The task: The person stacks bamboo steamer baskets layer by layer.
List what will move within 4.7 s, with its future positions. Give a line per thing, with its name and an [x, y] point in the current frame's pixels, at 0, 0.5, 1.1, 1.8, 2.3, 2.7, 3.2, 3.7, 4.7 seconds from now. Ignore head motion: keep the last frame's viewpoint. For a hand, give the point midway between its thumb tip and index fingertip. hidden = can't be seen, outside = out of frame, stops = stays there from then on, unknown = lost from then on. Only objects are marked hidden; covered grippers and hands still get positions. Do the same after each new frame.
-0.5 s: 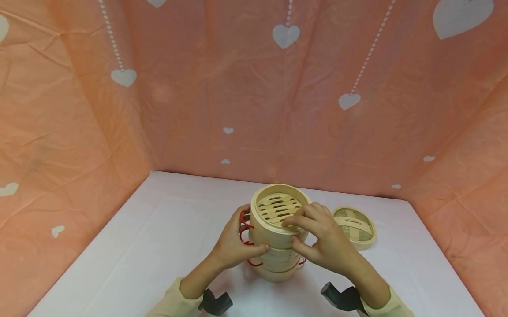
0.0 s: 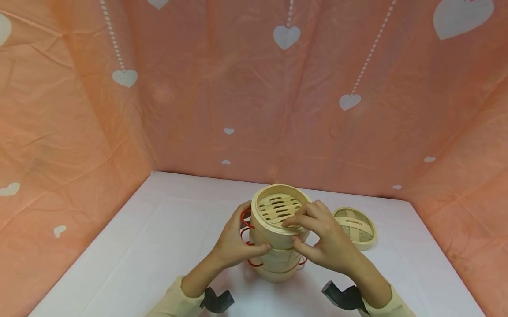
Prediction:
left hand: [261, 224] [257, 217] [252, 204] [259, 208] stops
right hand: [286, 234] [309, 212] [325, 212] [331, 225] [336, 230] [339, 234] [339, 237] stops

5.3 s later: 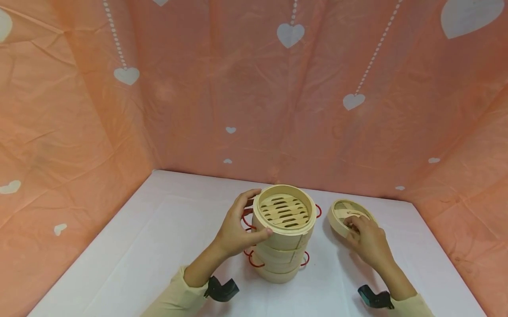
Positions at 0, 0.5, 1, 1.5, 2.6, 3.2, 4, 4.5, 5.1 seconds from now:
woven bamboo steamer lid: [352, 221] [352, 218] [354, 212] [349, 209] [341, 188] [340, 183] [315, 183] [301, 188] [291, 197]
right hand: [345, 231] [348, 228] [349, 224] [345, 222] [338, 203] [336, 199] [317, 203] [306, 210] [296, 222]

